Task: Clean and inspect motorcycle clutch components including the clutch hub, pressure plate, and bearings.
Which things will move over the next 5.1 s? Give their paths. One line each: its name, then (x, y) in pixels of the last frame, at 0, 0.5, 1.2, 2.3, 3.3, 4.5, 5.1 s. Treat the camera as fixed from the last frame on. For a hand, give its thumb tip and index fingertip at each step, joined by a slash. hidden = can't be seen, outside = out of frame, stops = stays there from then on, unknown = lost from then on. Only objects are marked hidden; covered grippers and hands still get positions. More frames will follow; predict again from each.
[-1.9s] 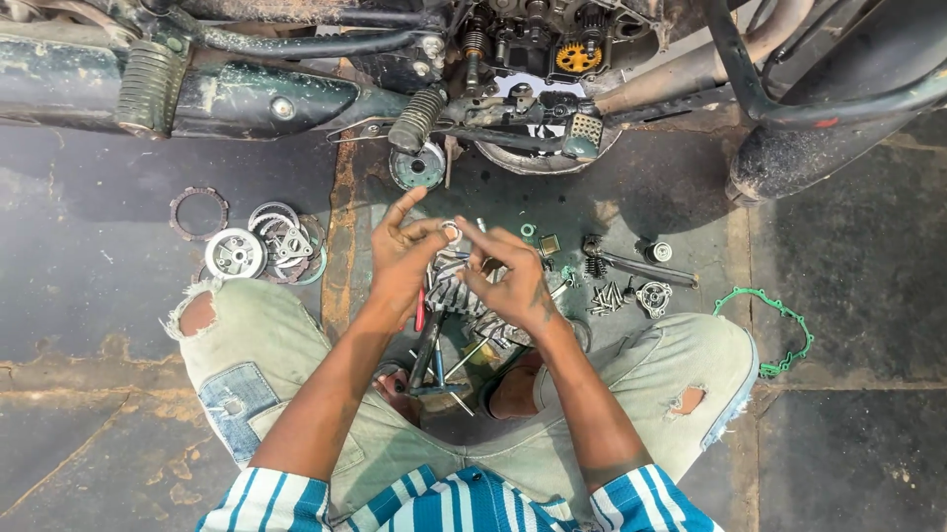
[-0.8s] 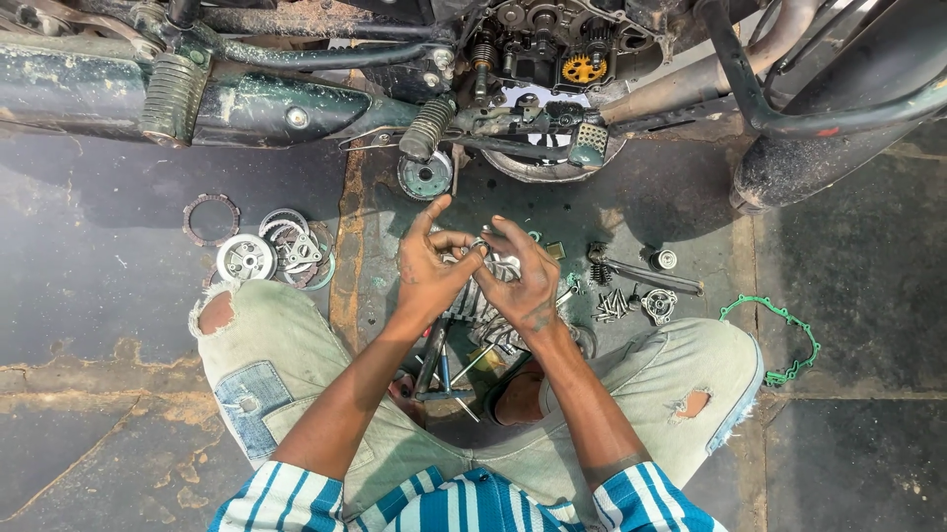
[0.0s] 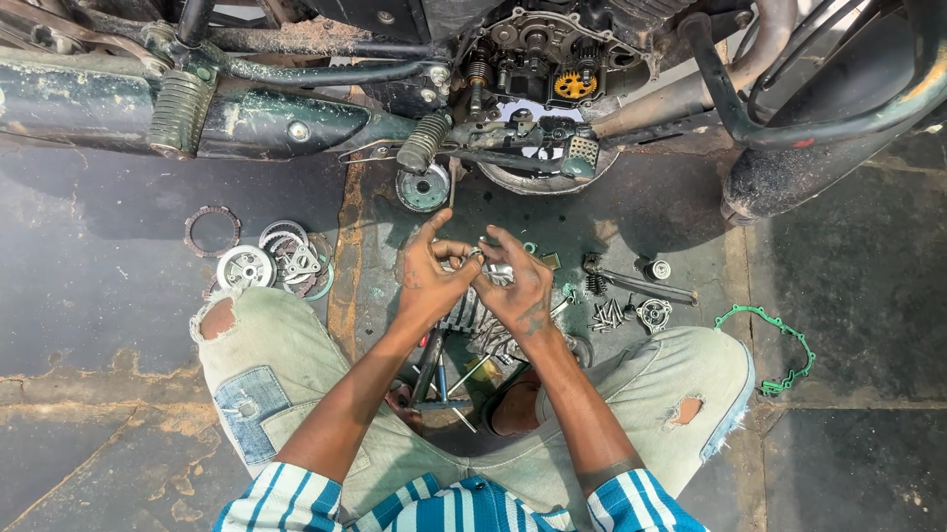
small steel ball bearing: (476, 256) (476, 257) hidden (495, 260) (458, 239) (490, 243) (474, 230)
left hand: (475, 262)/(447, 209) (477, 266)/(473, 258) (480, 268)/(474, 261) (492, 267)/(487, 258) (459, 243)/(451, 237) (453, 233)/(486, 245) (438, 224)/(468, 236)
right hand: (469, 266)/(494, 227) (477, 275)/(481, 242) (483, 281)/(487, 245) (495, 278)/(502, 241) (505, 279)/(486, 233) (482, 261)/(494, 226) (480, 264)/(498, 249)

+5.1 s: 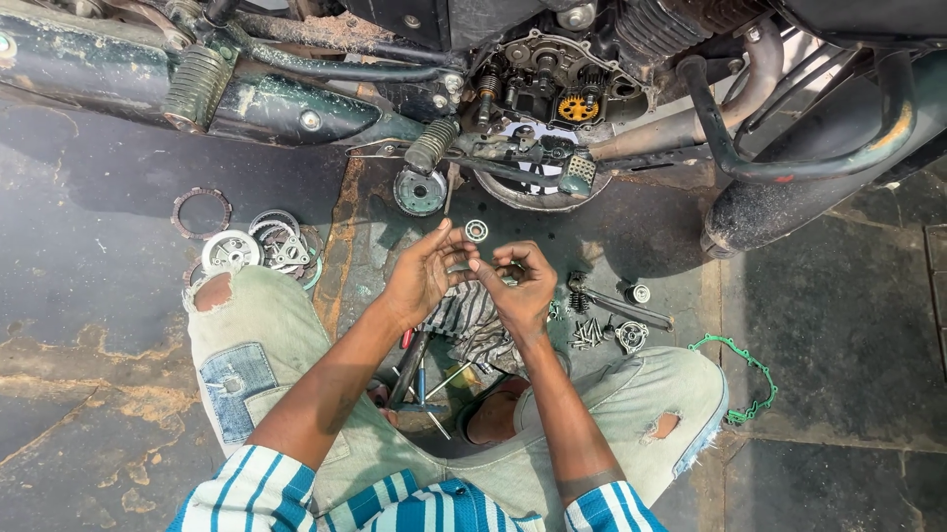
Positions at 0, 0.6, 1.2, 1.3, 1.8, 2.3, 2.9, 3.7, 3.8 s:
small steel ball bearing: (475, 231) (447, 229) (452, 236) (451, 239) (453, 237) (460, 247) (459, 251) (446, 241) (445, 243)
left hand: (442, 221)/(469, 236) (444, 236)/(451, 230) (456, 245)/(448, 206) (451, 243)/(442, 200) (451, 246)/(444, 195) (457, 255)/(449, 203) (457, 260)/(450, 205) (444, 251)/(432, 194) (445, 251)/(431, 194)
right hand: (476, 264)/(495, 252) (472, 266)/(492, 233) (454, 284)/(458, 232) (469, 281)/(477, 260) (457, 276)/(469, 227) (494, 248)/(473, 255) (524, 241)/(493, 235) (502, 273)/(493, 251) (490, 269)/(482, 240)

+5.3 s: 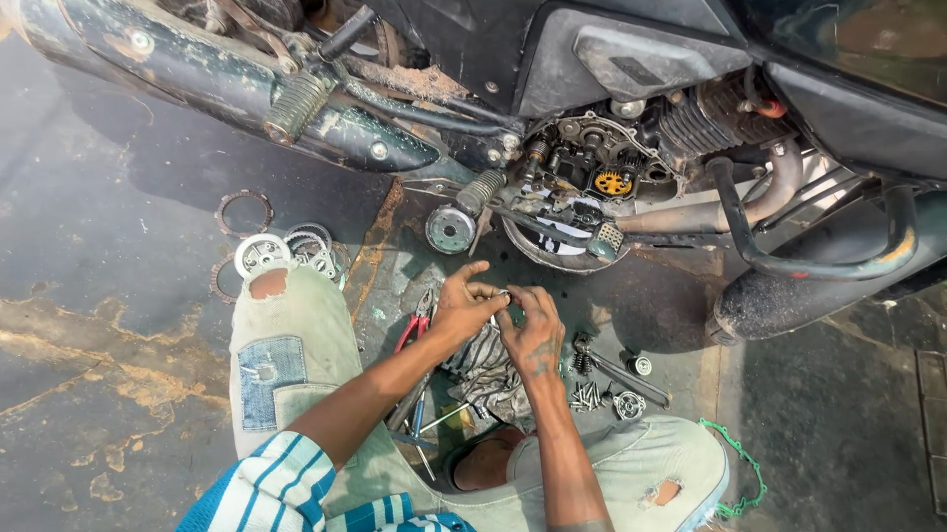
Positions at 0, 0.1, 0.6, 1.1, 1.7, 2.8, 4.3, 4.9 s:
small steel ball bearing: (505, 294) (504, 293) (507, 292) (495, 296) (393, 309) hidden hidden hidden
left hand: (504, 299)/(487, 265) (504, 300)/(490, 266) (504, 297)/(485, 265) (503, 305)/(480, 269) (516, 311)/(497, 276) (591, 372)/(582, 336) (500, 315)/(498, 271) (573, 328)/(581, 287)
right hand: (502, 310)/(510, 287) (502, 310)/(511, 287) (501, 308)/(512, 286) (497, 313)/(504, 290) (411, 316)/(408, 310) (484, 358)/(490, 354) (442, 293)/(444, 290) (548, 370)/(549, 367)

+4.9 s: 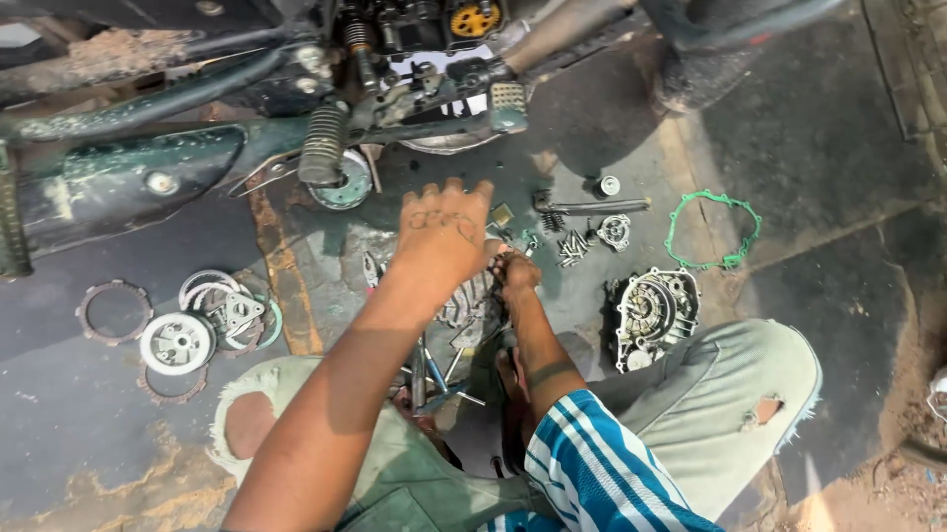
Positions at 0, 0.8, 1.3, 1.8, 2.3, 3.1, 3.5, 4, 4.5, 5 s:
grey striped rag: (471, 299) (496, 311) (512, 298) (525, 281) (565, 335) (718, 388) (685, 466) outside (602, 455) (523, 403)
small round silver bushing: hidden (483, 234) (483, 234) hidden hidden (726, 159) (640, 230) hidden hidden hidden
left hand: (498, 252)/(480, 196) (441, 324)/(435, 280) (457, 313)/(440, 297) (488, 328)/(476, 312) (488, 281)/(463, 283) (518, 264)/(518, 248) (505, 262)/(515, 246) (521, 303)/(516, 262) (501, 308)/(470, 293) (449, 269)/(431, 248)
right hand: (511, 253)/(510, 249) (461, 327)/(466, 323) (502, 221)/(505, 216) (482, 236)/(485, 233) (486, 217)/(496, 211) (668, 143)/(687, 143) (589, 215)/(580, 194) (571, 292)/(558, 282) (620, 220)/(616, 203) (548, 408)/(533, 400)

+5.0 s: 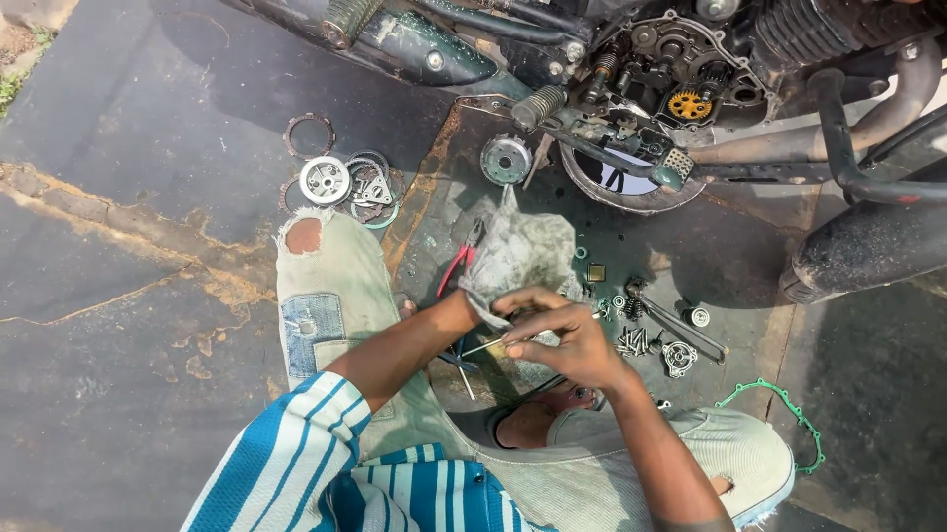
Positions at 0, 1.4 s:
grey striped rag: (521, 259) (547, 273)
left hand: (514, 230)/(512, 213) (590, 291)/(602, 279)
right hand: (514, 348)/(508, 332) (605, 251)/(606, 241)

